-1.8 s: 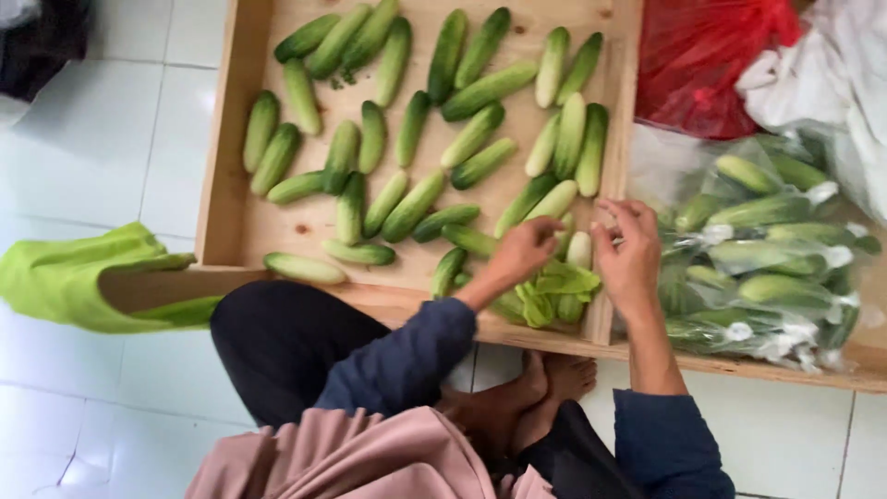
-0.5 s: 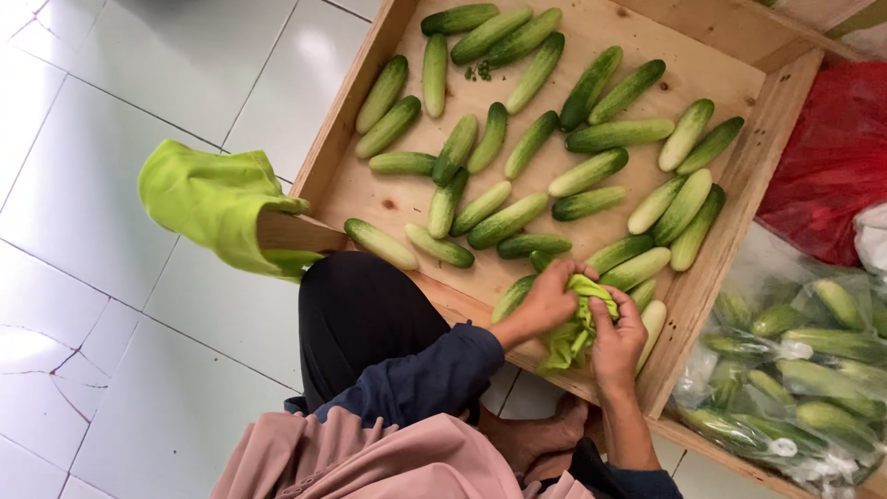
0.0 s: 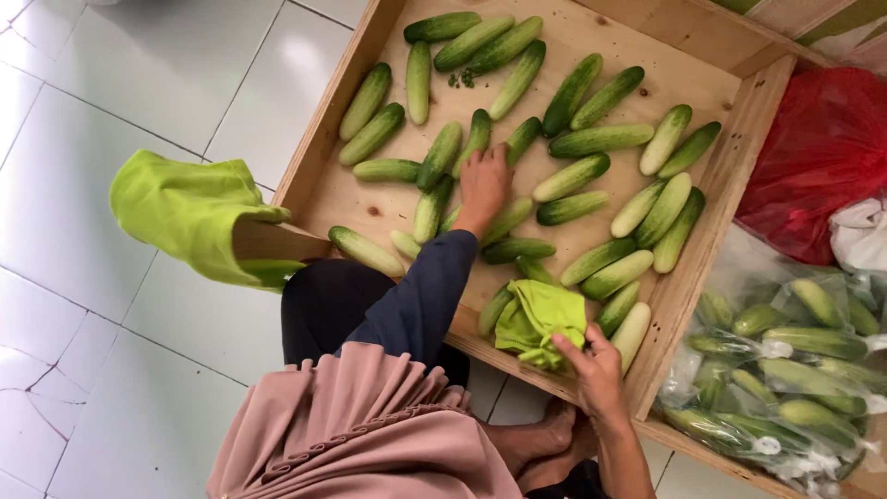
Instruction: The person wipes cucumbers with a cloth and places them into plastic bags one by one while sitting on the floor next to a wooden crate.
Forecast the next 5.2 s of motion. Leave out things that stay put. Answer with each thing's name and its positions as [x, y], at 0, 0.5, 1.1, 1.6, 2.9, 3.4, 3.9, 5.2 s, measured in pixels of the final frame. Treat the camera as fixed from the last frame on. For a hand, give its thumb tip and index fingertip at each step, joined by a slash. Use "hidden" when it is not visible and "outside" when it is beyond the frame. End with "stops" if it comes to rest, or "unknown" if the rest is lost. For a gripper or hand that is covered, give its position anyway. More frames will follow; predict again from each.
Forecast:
small lime green cloth: [541, 322] [572, 332] [665, 305] [736, 303] [610, 327] [625, 315] [613, 332] [630, 318]
green cucumber with pale tip: [518, 143] [556, 171] [621, 335] [653, 350] [584, 340] [585, 334] [605, 314] [605, 360]
left hand: [512, 173]/[505, 150] [547, 187]/[551, 162] [619, 336]/[626, 297] [633, 368]/[650, 324] [603, 356]/[615, 339] [602, 338]/[606, 329] [607, 328]/[609, 304] [621, 396]/[620, 332]
right hand: [555, 337]/[557, 318] [616, 331]/[623, 310] [667, 300]/[715, 280] [737, 308]/[791, 291] [635, 320]/[623, 327] [665, 320]/[641, 317] [653, 315]/[619, 305] [638, 311]/[621, 311]

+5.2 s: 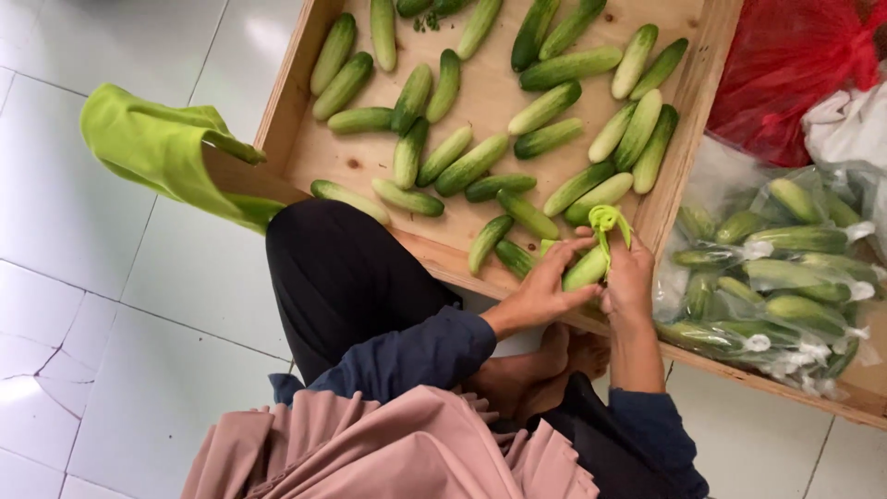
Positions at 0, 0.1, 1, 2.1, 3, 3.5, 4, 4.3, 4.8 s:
small lime green cloth: [606, 226] [610, 227] [581, 214] [510, 215] [509, 191] [604, 183] [605, 223] [628, 204] [583, 201]
green cucumber with pale tip: [586, 269] [585, 265] [566, 261] [526, 207] [516, 183] [578, 239] [572, 206] [593, 254] [571, 251]
left hand: [602, 296]/[596, 236] [598, 288]/[593, 229] [574, 238]/[582, 224] [546, 216]/[547, 207] [492, 167]/[515, 160] [576, 208]/[580, 188] [548, 192]/[578, 180] [591, 240]/[609, 228] [571, 233]/[576, 223]
right hand: [612, 217]/[597, 222] [613, 222]/[607, 223] [610, 200]/[585, 196] [507, 231]/[520, 207] [501, 213]/[507, 181] [605, 182]/[599, 176] [603, 228]/[597, 226] [630, 198]/[624, 217] [596, 203]/[600, 188]

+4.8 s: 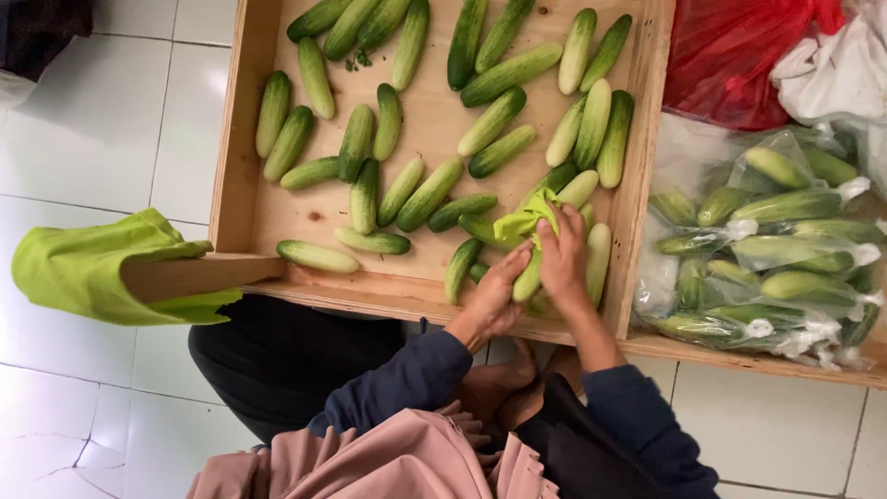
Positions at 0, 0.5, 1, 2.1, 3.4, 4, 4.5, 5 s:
small lime green cloth: [531, 219] [496, 258] [552, 210] [517, 283] [568, 280] stops
green cucumber with pale tip: [531, 270] [529, 229] [536, 273] [498, 306] [582, 282] [598, 285] [596, 282] [558, 282]
clear plastic bag: hidden hidden hidden hidden hidden hidden [664, 293] [773, 268]
left hand: [528, 252]/[535, 238] [528, 243]/[541, 249] [541, 249]/[553, 237] [503, 282]/[515, 311] [580, 290]/[583, 280] [608, 298]/[594, 282] [598, 298]/[598, 282] [581, 286]/[581, 292]
right hand: [543, 220]/[547, 201] [507, 265]/[510, 227] [575, 207]/[563, 223] [519, 282]/[524, 278] [649, 295]/[650, 289] [656, 276]/[662, 276] [675, 300]/[679, 302] [817, 328]/[809, 305]

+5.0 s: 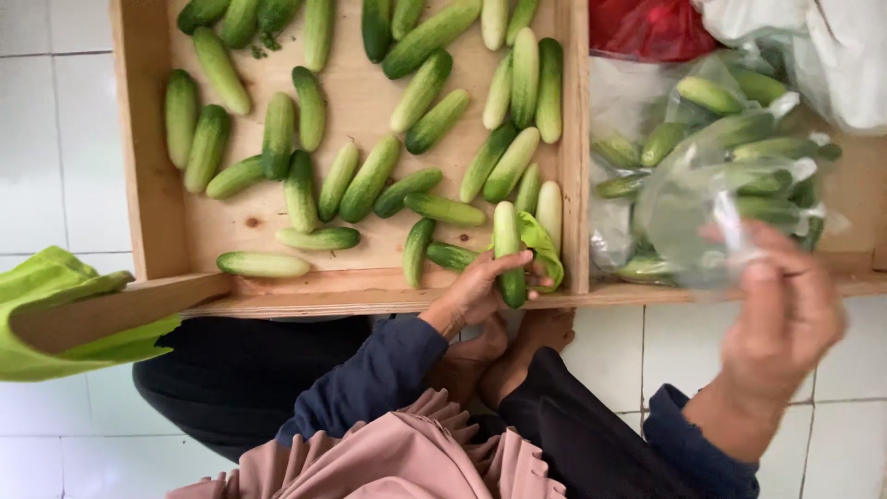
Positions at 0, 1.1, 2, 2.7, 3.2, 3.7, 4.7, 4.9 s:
green cucumber with pale tip: [509, 254] [443, 218] [530, 197] [525, 201] [549, 208] [528, 233] [521, 261] [529, 254]
clear plastic bag: [707, 208] [472, 276] [459, 241] [452, 245] [436, 253] [438, 249] [434, 255] [432, 256]
left hand: [531, 254]/[533, 260] [476, 250]/[458, 217] [445, 249]/[449, 205] [455, 231]/[454, 221] [448, 234]/[447, 231] [450, 233]/[445, 229] [445, 233]/[442, 231] [444, 236]/[441, 236]
right hand: [754, 262]/[744, 240] [427, 228]/[455, 209] [497, 200]/[514, 170] [491, 207]/[507, 172] [544, 232]/[548, 180] [527, 250]/[516, 209] [518, 277]/[501, 241] [529, 263]/[513, 232]

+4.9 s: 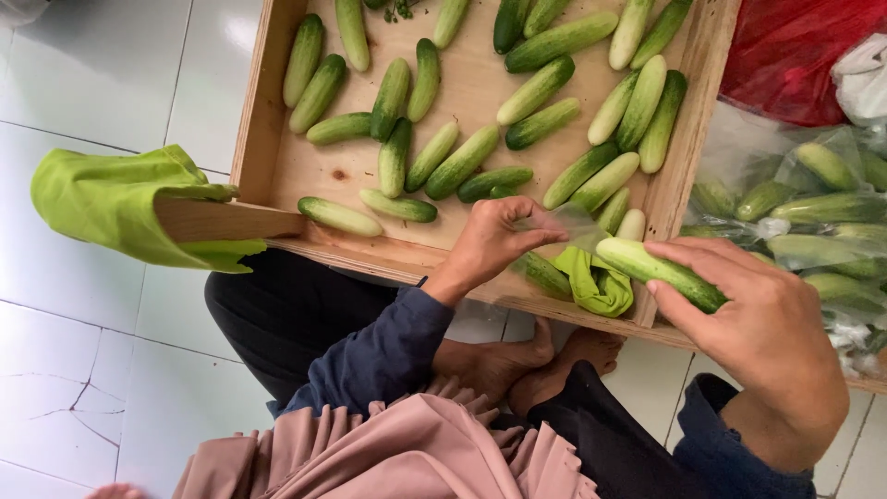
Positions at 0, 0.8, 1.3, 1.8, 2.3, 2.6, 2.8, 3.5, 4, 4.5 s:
green cucumber with pale tip: [661, 274] [650, 260] [581, 258] [566, 263] [568, 287] [559, 302] [559, 293] [594, 241] [610, 219] [574, 216]
clear plastic bag: [546, 252] [549, 282] [559, 286] [559, 275] [570, 273] [591, 247] [591, 242] [655, 192] [663, 186] [640, 195]
left hand: [564, 236]/[560, 236] [578, 252]/[590, 244] [589, 208]/[599, 244] [567, 194]/[591, 196] [586, 217]/[605, 195] [596, 296]/[608, 240] [590, 287]/[607, 246] [570, 295]/[592, 228] [565, 259]/[567, 244] [563, 242]/[563, 240]
right hand: [659, 283]/[649, 249] [637, 279]/[637, 250] [597, 193]/[598, 214] [557, 233]/[600, 178] [602, 190]/[602, 188] [645, 164]/[644, 158] [678, 153]/[677, 143] [654, 190]/[658, 199] [695, 167]/[692, 182] [650, 185]/[646, 199]

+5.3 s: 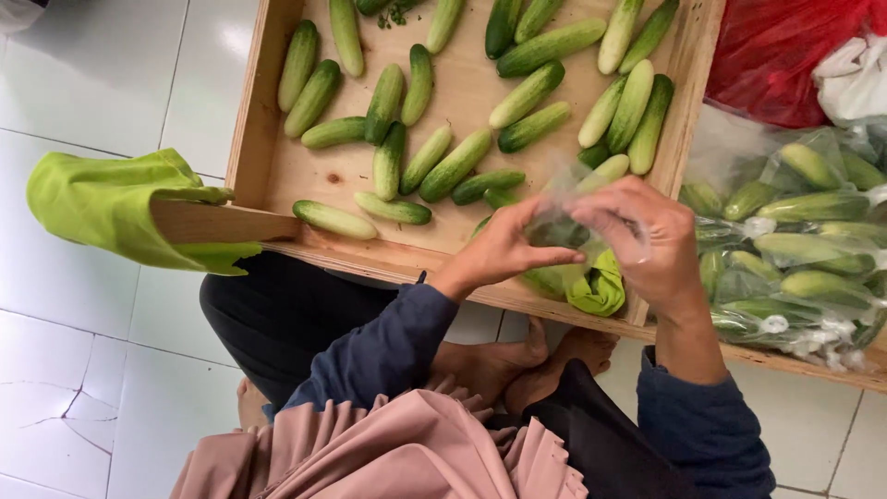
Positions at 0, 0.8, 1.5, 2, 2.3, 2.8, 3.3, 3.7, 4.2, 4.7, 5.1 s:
green cucumber with pale tip: [554, 243] [511, 303] [509, 304] [521, 301] [517, 295] [516, 298] [525, 296] [521, 295] [528, 291] [517, 305] [518, 295]
clear plastic bag: [571, 229] [544, 268] [536, 273] [535, 288] [535, 274] [537, 279] [541, 280] [543, 281] [542, 284] [529, 304] [534, 289]
left hand: [587, 265]/[581, 223] [573, 264]/[556, 280] [572, 257]/[569, 280] [582, 268]/[572, 292] [572, 248]/[573, 271] [574, 262]/[556, 291] [577, 263]/[577, 283] [574, 258]/[567, 282] [569, 259]/[568, 283] [572, 268]/[567, 302] [575, 266]/[572, 288]
right hand: [580, 209]/[567, 209] [622, 201]/[647, 140] [608, 218]/[616, 175] [606, 199]/[606, 195] [611, 215]/[613, 201] [613, 203]/[611, 190] [599, 208]/[596, 210] [565, 244]/[560, 220] [633, 204]/[619, 205] [575, 249]/[570, 235] [628, 227]/[623, 194]

